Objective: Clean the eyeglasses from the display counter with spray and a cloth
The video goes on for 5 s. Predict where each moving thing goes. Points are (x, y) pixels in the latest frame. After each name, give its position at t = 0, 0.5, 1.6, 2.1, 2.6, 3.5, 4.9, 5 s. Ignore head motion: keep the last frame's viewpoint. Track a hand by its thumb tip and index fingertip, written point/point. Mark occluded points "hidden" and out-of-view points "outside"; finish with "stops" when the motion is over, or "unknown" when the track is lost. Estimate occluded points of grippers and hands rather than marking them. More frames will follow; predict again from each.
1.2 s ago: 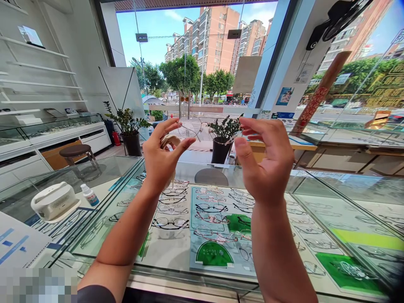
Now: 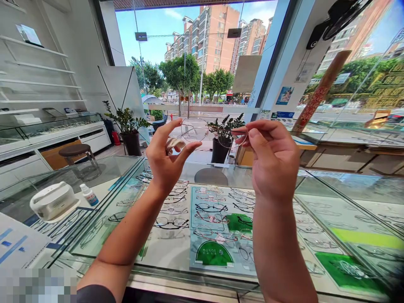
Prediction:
thin metal-frame eyeglasses: (208, 135) (208, 133) (206, 138) (207, 140) (207, 142) (204, 136) (163, 188) (164, 188)
beige cleaning cloth: (175, 147) (176, 164) (182, 168) (178, 161) (175, 168) (184, 159) hidden hidden
left hand: (199, 145)/(183, 122) (200, 142)/(181, 122) (194, 141)/(180, 128) (204, 148)/(181, 130) (197, 149)/(187, 126) (211, 152)/(205, 156) (133, 191)/(136, 188) (134, 192)/(137, 189)
right hand: (250, 129)/(246, 128) (247, 130)/(243, 129) (241, 133)/(237, 129) (237, 133)/(235, 132) (232, 138)/(224, 139) (211, 146)/(206, 148) (186, 192)/(184, 191) (185, 193)/(183, 192)

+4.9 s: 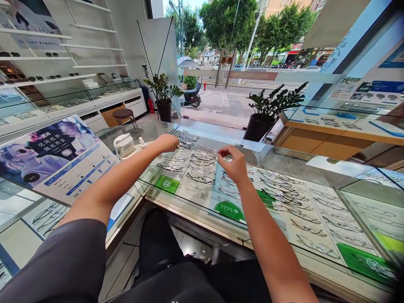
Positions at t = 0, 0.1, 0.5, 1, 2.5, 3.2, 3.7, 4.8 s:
thin metal-frame eyeglasses: (198, 151) (199, 151) (198, 153) (199, 152) (196, 142) (230, 139) (229, 147) (234, 148)
left hand: (173, 150)/(175, 148) (173, 151)/(175, 149) (174, 153)/(175, 152) (174, 152)/(173, 152) (179, 137)/(179, 137) (231, 138)/(224, 141) (231, 148)/(225, 151) (232, 150)/(226, 153)
right hand: (220, 156)/(218, 155) (219, 157)/(217, 156) (220, 157)/(216, 156) (220, 158)/(216, 158) (218, 160)/(214, 159) (241, 153)/(239, 152) (236, 151)/(239, 152) (234, 153)/(244, 153)

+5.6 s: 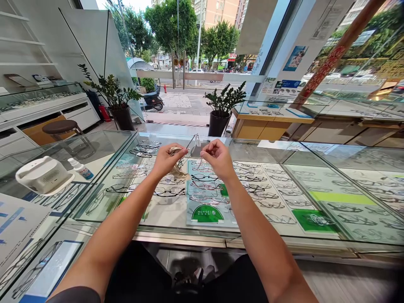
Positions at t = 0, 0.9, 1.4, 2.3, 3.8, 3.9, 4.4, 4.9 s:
thin metal-frame eyeglasses: (195, 146) (188, 143) (194, 145) (196, 146) (196, 147) (196, 147) (195, 146) (177, 141)
left hand: (189, 150)/(186, 153) (186, 145)/(182, 149) (189, 149)/(186, 153) (193, 154)/(188, 156) (194, 154)/(189, 156) (194, 154)/(189, 156) (194, 154)/(189, 156) (178, 140)/(177, 145)
right hand: (199, 153)/(210, 151) (197, 155)/(201, 156) (198, 150)/(206, 154) (194, 154)/(207, 157) (196, 157)/(204, 154) (196, 157)/(202, 150) (198, 157)/(200, 137) (201, 155)/(203, 144)

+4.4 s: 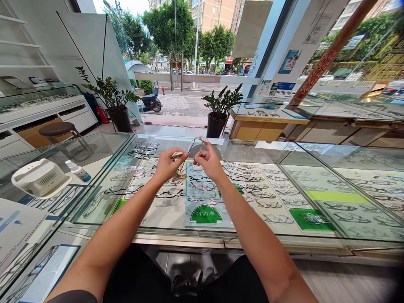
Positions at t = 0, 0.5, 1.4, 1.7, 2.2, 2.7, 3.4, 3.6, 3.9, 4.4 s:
thin metal-frame eyeglasses: (193, 147) (175, 143) (177, 141) (178, 141) (190, 140) (180, 133) (189, 148) (195, 146) (195, 147) (194, 150)
beige cleaning cloth: (179, 171) (173, 169) (172, 169) (172, 169) (171, 168) (170, 168) (176, 166) (169, 169) (168, 170) (171, 173)
left hand: (191, 155)/(187, 157) (176, 142)/(175, 146) (177, 142)/(176, 147) (178, 142)/(177, 147) (180, 144)/(177, 148) (172, 139)/(172, 144) (187, 152)/(185, 152) (174, 148)/(177, 147) (175, 153)/(174, 151) (91, 160)/(93, 156)
right hand: (196, 158)/(198, 139) (198, 156)/(201, 145) (197, 160)/(196, 150) (198, 161)/(195, 153) (205, 148)/(207, 144) (197, 156)/(197, 156) (182, 160)/(183, 155) (187, 157)/(186, 151) stops

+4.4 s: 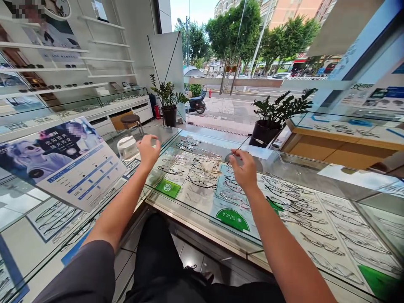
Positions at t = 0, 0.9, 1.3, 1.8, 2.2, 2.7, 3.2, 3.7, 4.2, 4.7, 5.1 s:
thin metal-frame eyeglasses: (237, 151) (236, 147) (242, 146) (235, 149) (229, 150) (239, 146) (243, 146) (240, 149) (241, 149) (243, 150) (244, 149)
small white spray bottle: (147, 147) (144, 146) (196, 138) (217, 152) (216, 153) (222, 156) (180, 146) (153, 138) (149, 144) stops
left hand: (157, 141)/(158, 139) (150, 147)/(147, 144) (191, 120)/(200, 141) (221, 137)/(215, 155) (224, 140)/(215, 156) (231, 152)/(217, 162) (214, 141)/(210, 156) (158, 141)/(156, 139) (153, 148)/(149, 141) (194, 151)/(194, 147) (216, 165)/(214, 163)
right hand: (231, 156)/(230, 152) (236, 155)/(229, 152) (244, 153)/(236, 149) (232, 156)/(224, 155) (226, 160)/(220, 159) (239, 153)/(234, 151) (244, 151)/(238, 148) (244, 151)/(238, 148) (243, 151)/(238, 149) (246, 151)/(239, 148) (247, 151)/(240, 149)

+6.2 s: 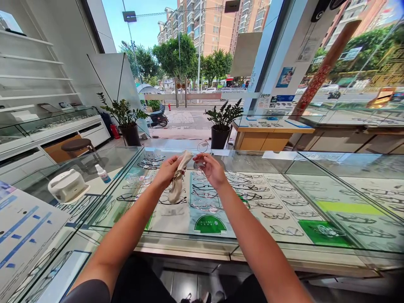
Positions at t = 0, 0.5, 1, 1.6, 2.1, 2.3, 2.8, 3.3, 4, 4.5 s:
thin metal-frame eyeglasses: (201, 155) (199, 156) (202, 155) (198, 154) (197, 154) (195, 156) (191, 159) (196, 157) stops
beige cleaning cloth: (178, 179) (178, 176) (181, 175) (177, 174) (178, 177) (178, 179) (180, 181) (184, 179) (191, 179) (188, 175)
left hand: (185, 157)/(182, 163) (179, 156)/(175, 160) (184, 164)/(186, 157) (180, 158)/(180, 157) (180, 159)/(178, 161) (181, 159)/(176, 163) (184, 160)/(178, 165) (182, 162)/(183, 169) (190, 170)/(191, 180) (192, 170)/(193, 175)
right hand: (203, 157)/(199, 156) (202, 158)/(197, 157) (204, 157)/(200, 156) (204, 158)/(200, 158) (202, 157)/(197, 157) (195, 160)/(189, 160) (187, 165)/(184, 165) (192, 161)/(189, 161) (192, 163)/(186, 161) (194, 163)/(189, 164)

